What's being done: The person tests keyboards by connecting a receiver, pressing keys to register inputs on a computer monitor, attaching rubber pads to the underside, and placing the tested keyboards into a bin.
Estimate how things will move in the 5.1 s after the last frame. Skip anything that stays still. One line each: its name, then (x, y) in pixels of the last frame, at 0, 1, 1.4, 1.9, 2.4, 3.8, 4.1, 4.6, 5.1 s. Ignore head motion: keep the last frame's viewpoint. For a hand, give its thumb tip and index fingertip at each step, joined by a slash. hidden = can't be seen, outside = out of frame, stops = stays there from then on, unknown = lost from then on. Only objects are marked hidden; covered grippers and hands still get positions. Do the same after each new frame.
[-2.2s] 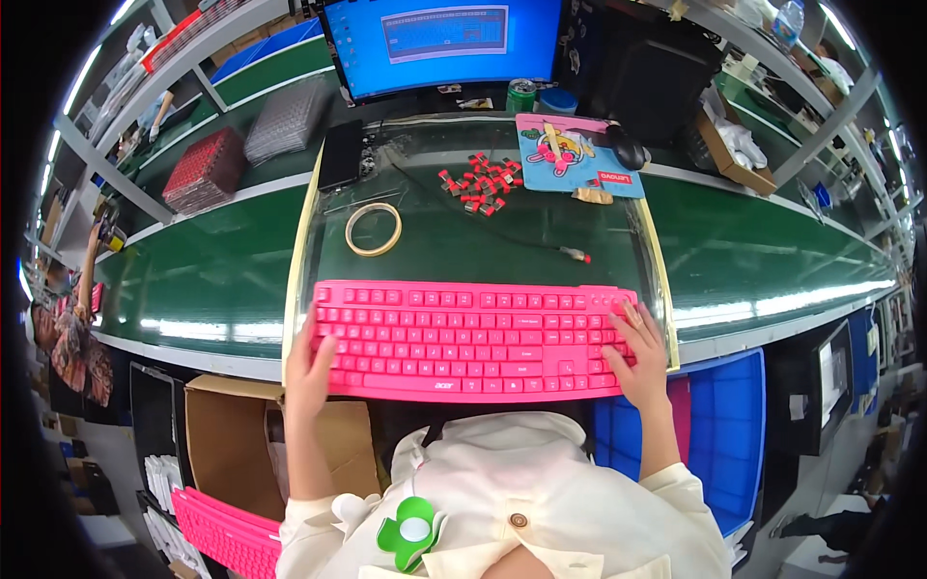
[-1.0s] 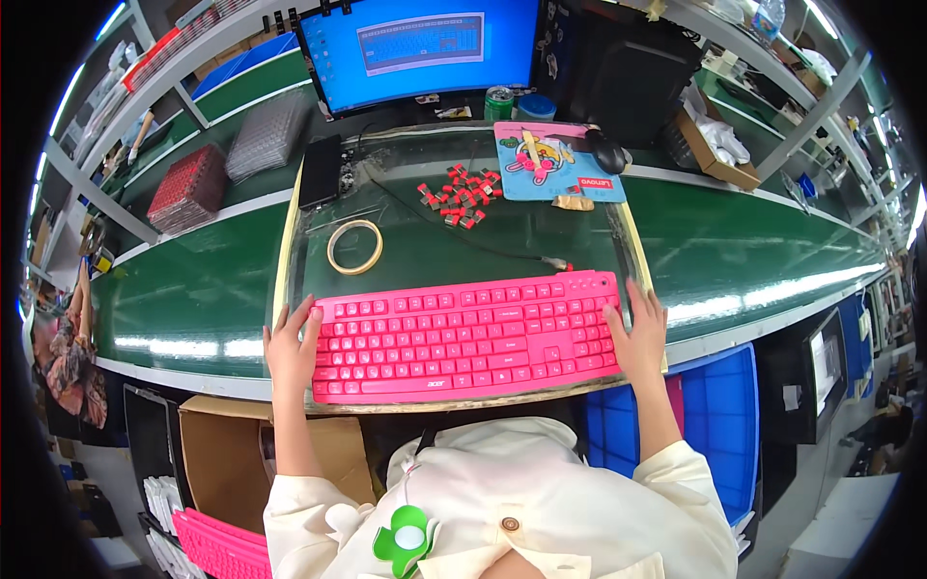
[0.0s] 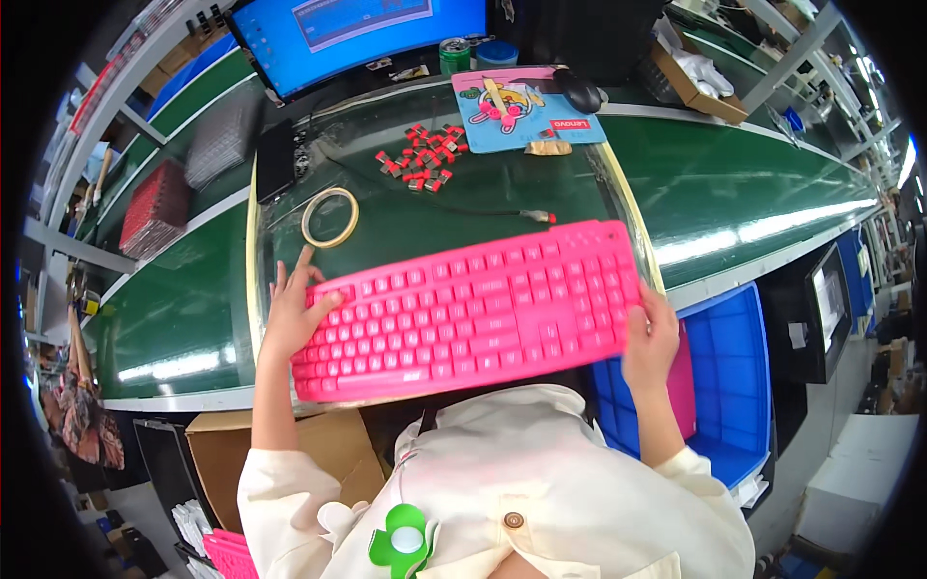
pink keyboard: (471, 314) (453, 306) (455, 310) (455, 310) (456, 307) (453, 313) (453, 313) (453, 314) (451, 304)
small pink knob: hidden hidden hidden (626, 224) (598, 229) (602, 231) (601, 232) (601, 232) (602, 223)
left hand: (339, 298)/(320, 280) (314, 330)/(287, 305) (309, 339)/(281, 314) (311, 334)/(271, 307) (309, 336)/(280, 312) (302, 342)/(292, 322) unknown
right hand: (629, 310)/(637, 292) (537, 120)/(537, 111) (568, 118)/(567, 120) (630, 226)/(626, 221) (604, 238)/(596, 228) (604, 234)/(606, 229) (602, 233)/(607, 228) stops

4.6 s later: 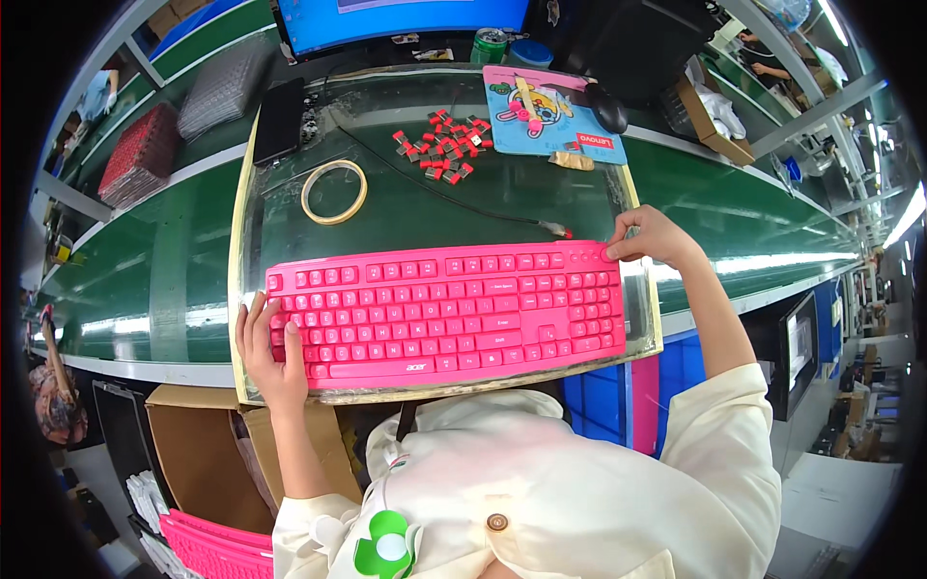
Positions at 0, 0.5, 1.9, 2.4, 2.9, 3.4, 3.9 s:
small pink knob: (607, 253) (609, 250) (608, 251) (609, 250) (605, 250) (626, 250) (622, 250)
left hand: (288, 326)/(279, 302) (293, 317)/(285, 295) (289, 320)/(286, 301) (288, 323)/(287, 304) (287, 320)/(287, 304) (281, 332)/(281, 311) (272, 346)/(271, 322)
right hand: (607, 253)/(617, 251) (609, 247)/(617, 247) (612, 245)/(613, 243) (614, 250)/(615, 248) (620, 256)/(621, 249) (637, 252)/(632, 244) (643, 252)/(633, 240)

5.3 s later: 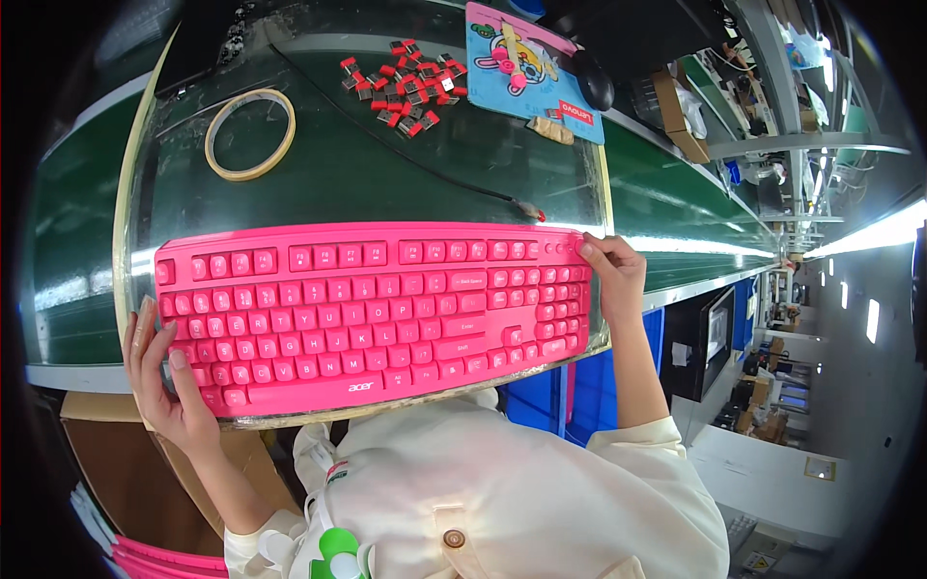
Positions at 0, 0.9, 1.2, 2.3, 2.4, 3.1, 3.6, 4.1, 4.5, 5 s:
pink keyboard: (384, 316) (387, 305) (418, 306) (407, 295) (408, 292) (367, 283) (357, 287) (382, 287) stops
red USB receiver: (540, 216) (531, 215) (533, 199) (582, 215) (587, 216) (560, 191) (568, 182) (554, 192) (553, 204) (535, 211)
black USB extension cable: (403, 156) (400, 146) (416, 132) (492, 143) (492, 143) (492, 143) (492, 143) (492, 143) (475, 137) (405, 147)
left hand: (175, 350)/(176, 324) (171, 336)/(174, 321) (225, 295)/(232, 274) (477, 215)/(471, 197) (371, 207)/(378, 175) (172, 317)/(152, 269) (172, 319)/(153, 272) (502, 198)/(524, 173) (509, 208)/(519, 195) (495, 199)/(502, 196)
right hand: (581, 247)/(582, 244) (531, 210)/(529, 198) (529, 203)/(520, 186) (581, 267)/(579, 253) (582, 238)/(577, 224) (554, 191)/(552, 185) (558, 194)/(558, 181) (552, 200)/(552, 191) (553, 209)/(557, 208) (536, 215)/(543, 216)

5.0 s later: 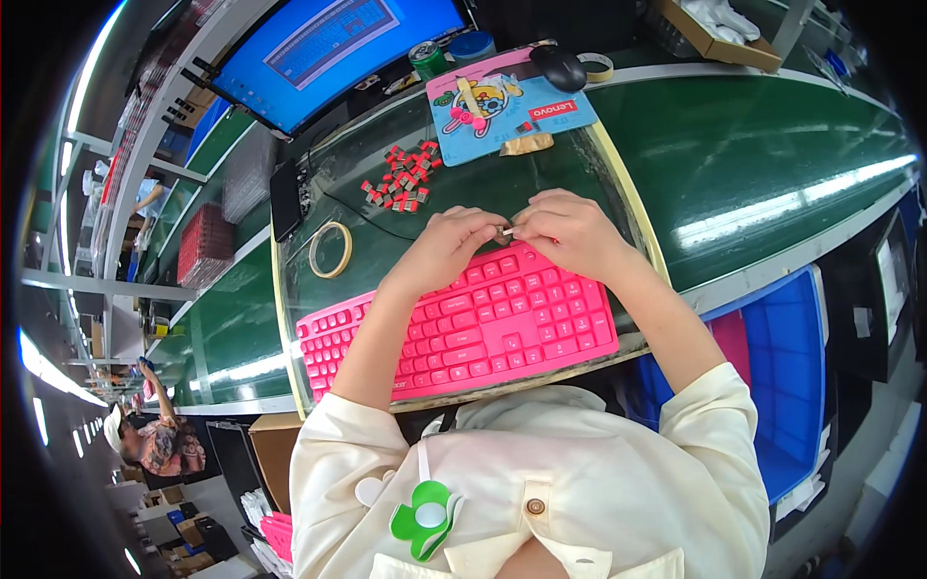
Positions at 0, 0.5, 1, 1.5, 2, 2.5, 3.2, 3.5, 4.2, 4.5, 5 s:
red USB receiver: (510, 230) (524, 213) (504, 221) (503, 215) (528, 214) (518, 234) stops
black USB extension cable: (391, 233) (399, 213) (394, 226) (414, 226) (424, 226) (415, 219) (415, 219) (415, 219) (411, 219) (388, 236) (388, 236)
left hand: (488, 233)/(501, 226) (499, 227)/(505, 222) (469, 239)/(472, 236) (395, 250)/(397, 237) (335, 332)/(328, 316) (341, 403)/(330, 392) (376, 396)/(330, 372) (392, 390)/(337, 368) (388, 393)/(365, 373) (373, 406)/(348, 389) (343, 380)/(316, 360)
right hand: (525, 231)/(528, 229) (533, 225)/(534, 222) (517, 221)/(518, 222) (511, 216)/(513, 217) (542, 222)/(530, 214) (433, 404)/(395, 382) (509, 286)/(494, 247) (555, 211)/(551, 200) (538, 210)/(529, 212) (480, 298)/(446, 276) (352, 357)/(326, 332)

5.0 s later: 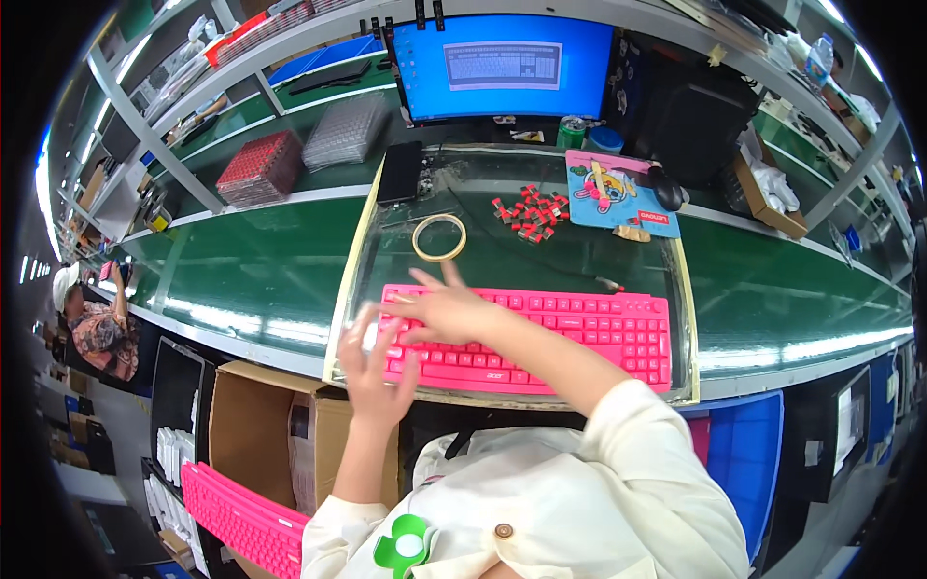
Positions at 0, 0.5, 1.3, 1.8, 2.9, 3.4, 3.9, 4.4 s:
left hand: (413, 357)/(404, 325) (496, 390)/(505, 350) (465, 398)/(474, 363) (572, 392)/(602, 361) (416, 364)/(399, 331) (499, 353)/(483, 318) (511, 357)/(499, 319) (544, 327)/(547, 298)
right hand: (411, 343)/(390, 309) (529, 325)/(520, 295) (533, 337)/(524, 311) (615, 356)/(614, 327) (639, 356)/(648, 336) (635, 367)/(644, 346) (589, 388)/(587, 374) (535, 390)/(534, 375)

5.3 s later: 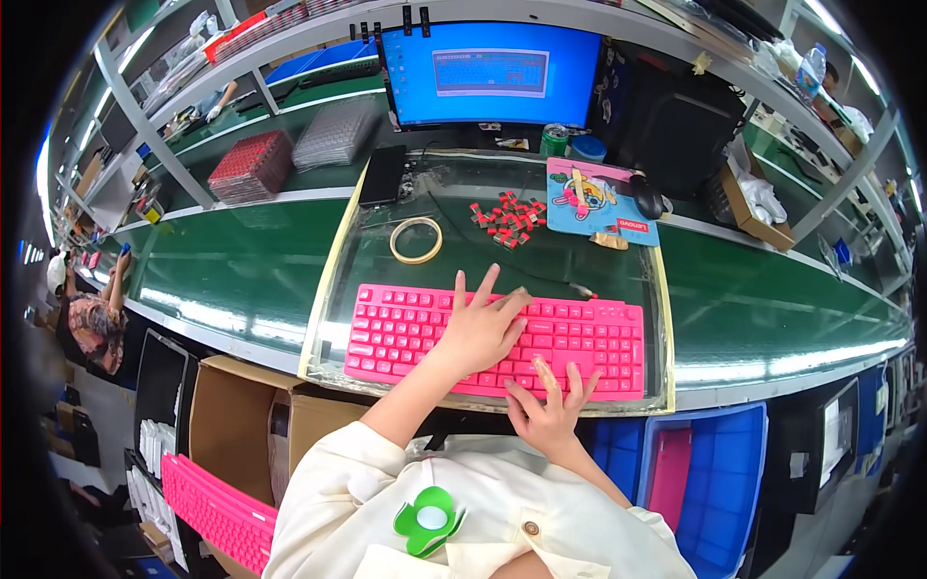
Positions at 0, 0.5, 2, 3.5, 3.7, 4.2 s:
pink keyboard: (495, 345) (495, 345) (499, 345) (519, 349) (521, 348) (509, 347)
red USB receiver: (594, 297) (594, 297) (594, 297) hidden (610, 281) (584, 291)
black USB extension cable: (485, 256) (485, 256) (485, 256) hidden (507, 251) (481, 258)
left hand: (519, 328)/(523, 296) (428, 331)/(417, 295) (370, 348)/(363, 326) (575, 293)/(581, 287) (591, 285)/(593, 281) (572, 295)/(571, 292)
right hand: (511, 395)/(511, 380) (541, 393)/(545, 376) (633, 316)/(638, 312) (618, 414)/(622, 404) (624, 417)/(628, 408) (669, 379)/(673, 369)

